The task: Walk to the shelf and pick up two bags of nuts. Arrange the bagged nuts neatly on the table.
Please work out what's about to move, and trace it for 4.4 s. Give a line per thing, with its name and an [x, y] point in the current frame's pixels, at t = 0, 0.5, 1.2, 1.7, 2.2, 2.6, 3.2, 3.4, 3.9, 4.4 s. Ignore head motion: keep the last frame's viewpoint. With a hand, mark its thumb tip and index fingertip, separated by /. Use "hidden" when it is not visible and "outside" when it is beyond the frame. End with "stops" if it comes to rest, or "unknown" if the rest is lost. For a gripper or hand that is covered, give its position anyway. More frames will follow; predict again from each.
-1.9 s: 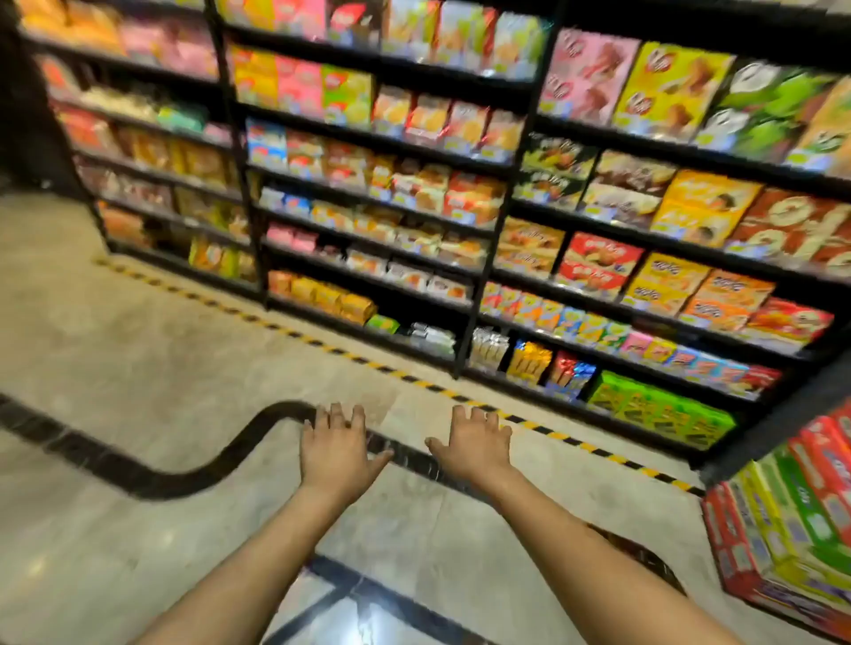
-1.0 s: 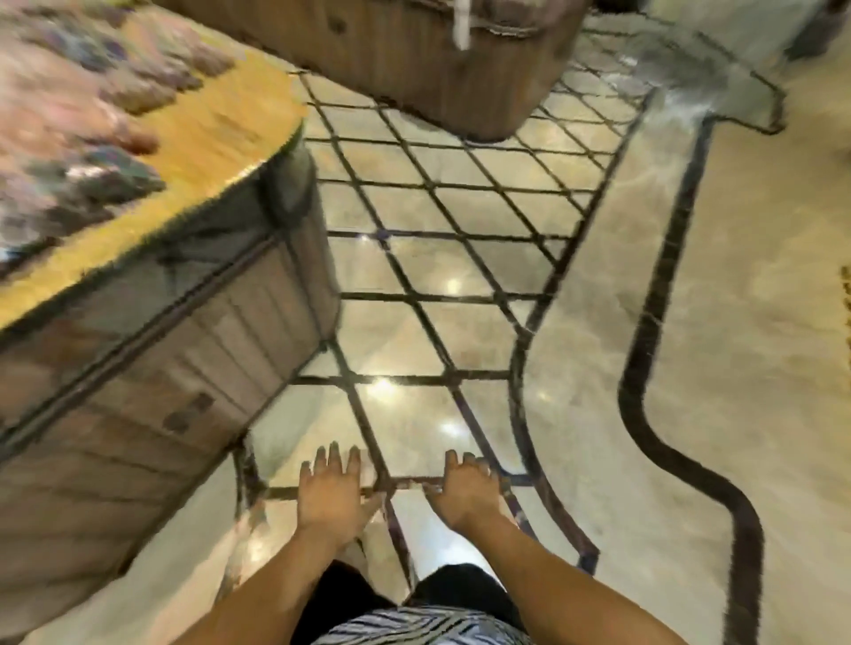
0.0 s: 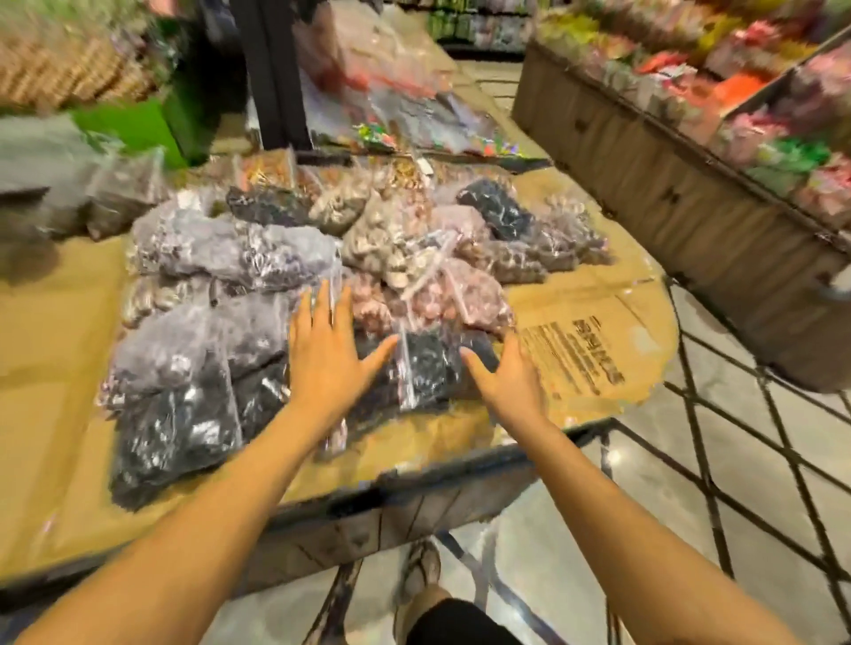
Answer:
small bag of round beige nuts: [339, 203] [339, 203] [358, 176] [261, 179] [117, 261] [57, 265] [92, 293] [59, 305] stops
bag of round beige nuts: [386, 239] [386, 239] [383, 229] [389, 230] [338, 193] [237, 213] [135, 171] [108, 145] [52, 215] [97, 240]
left hand: [394, 336]/[342, 284] [355, 207]/[320, 179] [364, 189]/[342, 171] [275, 216]/[253, 165] [121, 299]/[89, 237] [51, 298]/[21, 243] [75, 325]/[87, 285] outside/[27, 234] [17, 192]/[25, 207] [98, 257]/[108, 221]
right hand: [462, 350]/[493, 339] [408, 242]/[433, 265] [388, 239]/[437, 248] [385, 231]/[434, 245] [315, 181]/[395, 211] [206, 200]/[281, 234] [129, 157]/[179, 173] [109, 127]/[147, 147] [91, 202]/[169, 189] [133, 226]/[181, 204]

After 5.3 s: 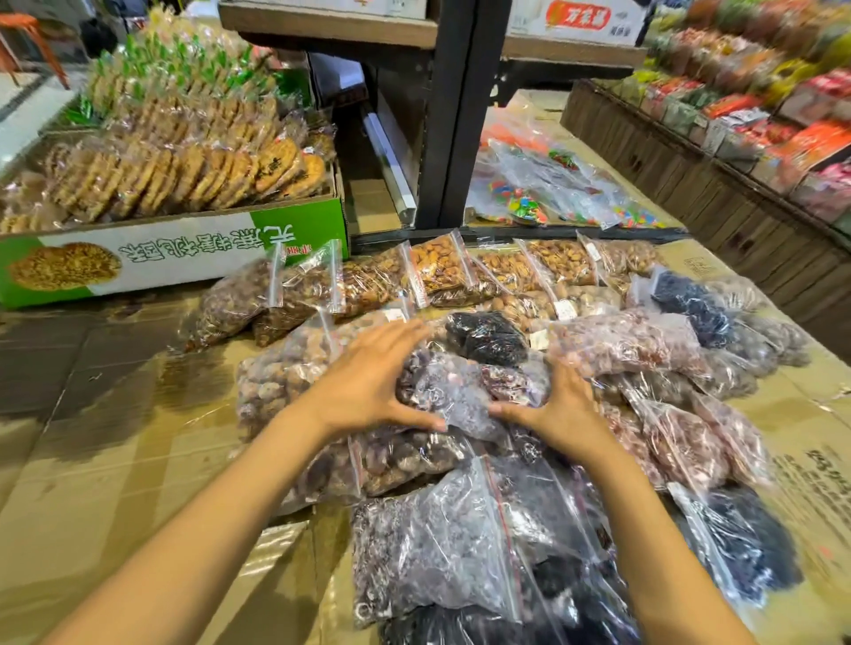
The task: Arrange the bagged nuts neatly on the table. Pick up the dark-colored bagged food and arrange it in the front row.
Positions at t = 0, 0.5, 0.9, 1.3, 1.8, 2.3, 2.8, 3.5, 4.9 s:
bag of frosted purple dried fruit: [445, 388] [452, 388] [394, 420] [339, 521] [350, 524] [363, 531] [324, 558] stops
bag of frosted purple dried fruit: [516, 383] [531, 385] [538, 402] [480, 467] [482, 477] [476, 490] [429, 506] [257, 477] [226, 566]
left hand: [446, 432]/[434, 321] [459, 426]/[437, 337] [405, 502]/[366, 401] [339, 633]/[322, 538] outside/[319, 506] [396, 606]/[355, 470] [383, 590]/[332, 472] [169, 584]/[227, 482] [567, 457]/[506, 359]
right hand: [487, 410]/[544, 345] [515, 416]/[563, 362] [523, 416]/[560, 378] [449, 529]/[506, 429] [495, 461]/[547, 431] [463, 486]/[526, 432] [457, 434]/[497, 446] [284, 426]/[319, 424] [645, 457]/[674, 424]

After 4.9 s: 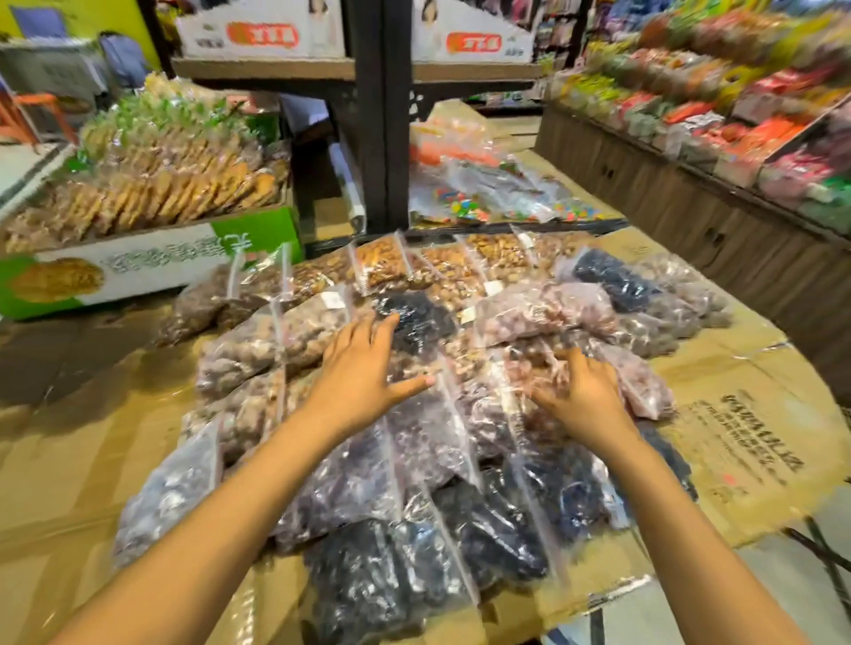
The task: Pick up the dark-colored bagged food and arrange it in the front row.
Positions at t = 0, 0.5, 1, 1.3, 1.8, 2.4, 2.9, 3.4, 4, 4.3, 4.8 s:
bag of black dried fruit: [418, 323] [418, 323] [427, 309] [469, 292] [557, 301] [603, 354] [580, 391] [374, 571] [315, 597] [317, 587] [392, 538]
bag of black dried fruit: [610, 278] [610, 278] [606, 271] [593, 271] [625, 275] [684, 449] [703, 439] stops
left hand: [436, 376]/[396, 309] [482, 321]/[435, 276] [466, 331]/[416, 280] [518, 305]/[464, 274] [616, 321]/[551, 274] [656, 388]/[587, 331] [602, 457]/[575, 363] [392, 640]/[353, 510] outside/[311, 527] [341, 630]/[306, 522] [535, 396]/[475, 333]
right hand: [529, 388]/[559, 362] [638, 330]/[657, 318] [628, 288]/[640, 270] [611, 284]/[624, 272] [640, 284]/[648, 282] [728, 474]/[669, 404] [661, 442]/[608, 382] [489, 506]/[480, 447] [469, 515]/[482, 467] [475, 513]/[478, 466] [600, 378]/[590, 347]

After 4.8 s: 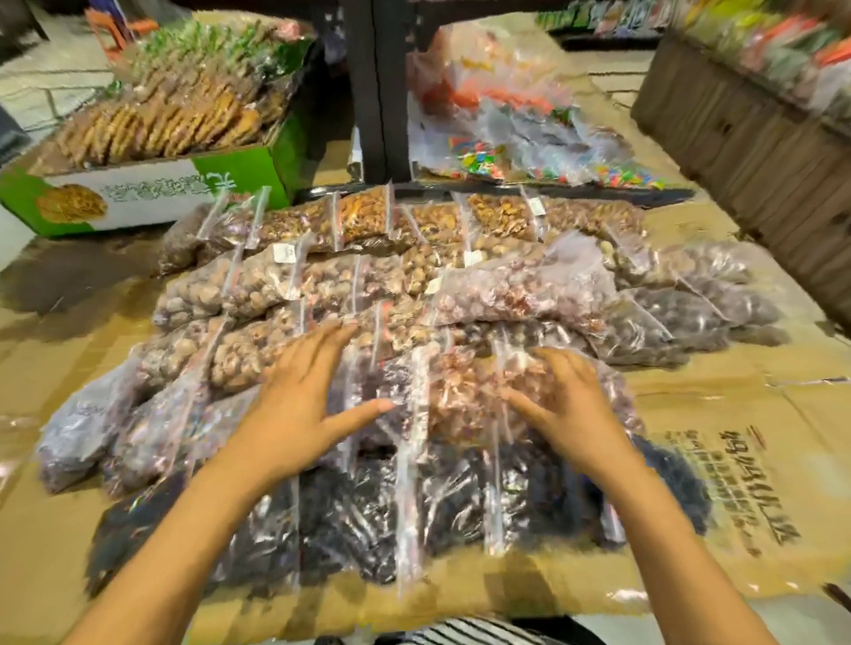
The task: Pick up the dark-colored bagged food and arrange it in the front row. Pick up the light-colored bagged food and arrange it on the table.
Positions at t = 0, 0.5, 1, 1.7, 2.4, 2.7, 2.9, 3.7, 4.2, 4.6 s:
bag of pink dried fruit: [489, 290] [498, 289] [482, 301] [484, 310] [473, 331] [490, 361] [540, 350] [742, 347] [730, 399] [727, 393]
bag of pink dried fruit: [574, 293] [578, 291] [557, 292] [573, 289] [659, 387] [660, 384] [660, 384] [775, 395] [668, 393] [660, 389]
left hand: [386, 401]/[358, 316] [529, 297]/[476, 253] [508, 274]/[469, 297] [505, 300]/[476, 280] [473, 313]/[470, 308] [496, 339]/[491, 336] [570, 321]/[531, 318] [786, 336]/[722, 306] [645, 335]/[632, 344] [625, 344]/[628, 356]
right hand: [502, 391]/[525, 349] [594, 300]/[618, 281] [552, 297]/[567, 269] [567, 308]/[594, 281] [686, 412]/[675, 386] [645, 433]/[666, 368] [650, 438]/[658, 367] [844, 362]/[747, 354] [777, 434]/[743, 359] [768, 428]/[725, 374]

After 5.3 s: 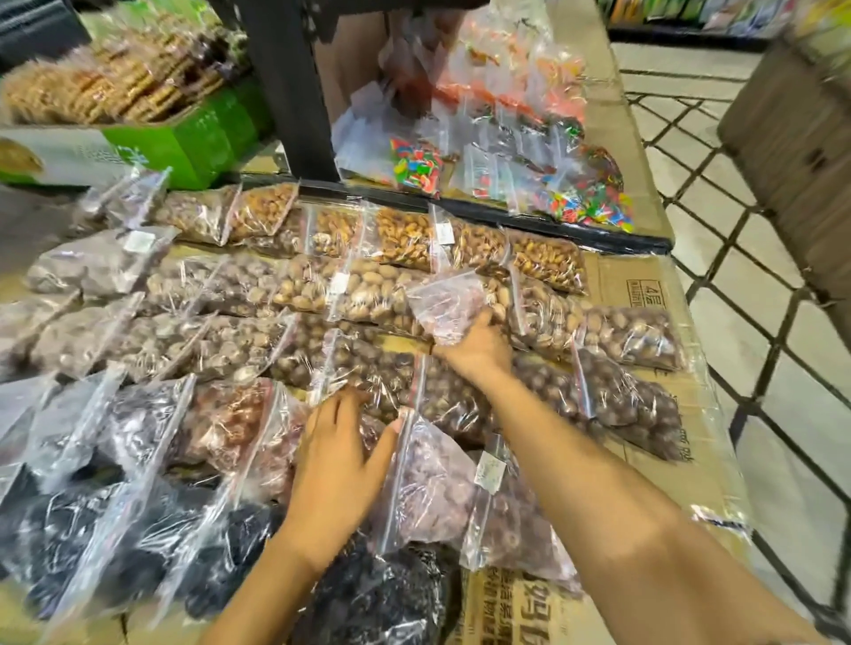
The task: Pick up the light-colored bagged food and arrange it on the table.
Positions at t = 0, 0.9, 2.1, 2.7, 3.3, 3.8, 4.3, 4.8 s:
bag of pink dried fruit: [521, 525] [521, 525] [521, 525] [521, 525] [521, 525] [542, 509] [539, 523] [521, 525]
bag of pale pink dried fruit: [448, 306] [648, 454] [649, 563] [634, 547] [641, 533] [624, 524] [608, 517] [624, 540]
left hand: [396, 420]/[369, 396] [642, 466]/[628, 460] [670, 570]/[622, 596] [571, 546]/[511, 563] [575, 545]/[513, 563] [585, 494]/[524, 434] [590, 514]/[532, 483] [521, 542]/[469, 443]
right hand: [423, 347]/[484, 308] [693, 494]/[646, 400] [600, 510]/[598, 497] [594, 513]/[547, 474] [569, 489]/[567, 493] [630, 542]/[587, 440] [645, 583]/[612, 476] [616, 594]/[594, 456]

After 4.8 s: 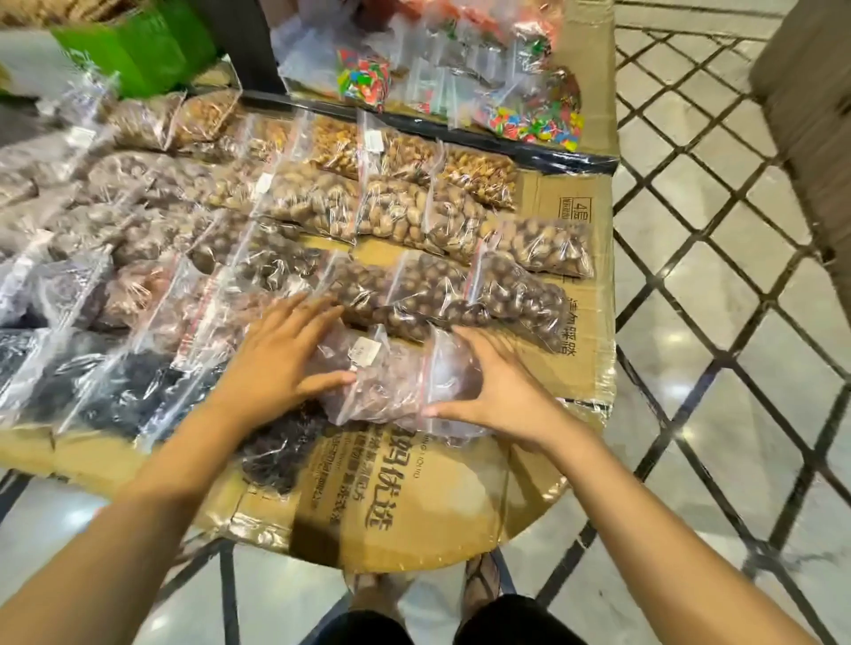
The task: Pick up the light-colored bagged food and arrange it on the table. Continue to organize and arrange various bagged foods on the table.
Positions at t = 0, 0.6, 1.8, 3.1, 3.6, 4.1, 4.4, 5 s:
bag of black dried fruit: [273, 446] [273, 446] [273, 446] [273, 446] [233, 419] [278, 446] stops
bag of pink dried fruit: [383, 380] [403, 370] [368, 368] [394, 377] stops
bag of pale pink dried fruit: [453, 383] [475, 391] [451, 369] [470, 373] stops
left hand: [358, 377]/[340, 307] [317, 396]/[330, 309] [350, 434]/[330, 308] [130, 409]/[177, 330] [137, 459]/[180, 360] outside/[42, 317] outside outside
right hand: [423, 414]/[449, 321] [357, 404]/[382, 313] [428, 419]/[475, 331] [179, 406]/[249, 359] [176, 470]/[241, 367] outside/[99, 334] outside outside

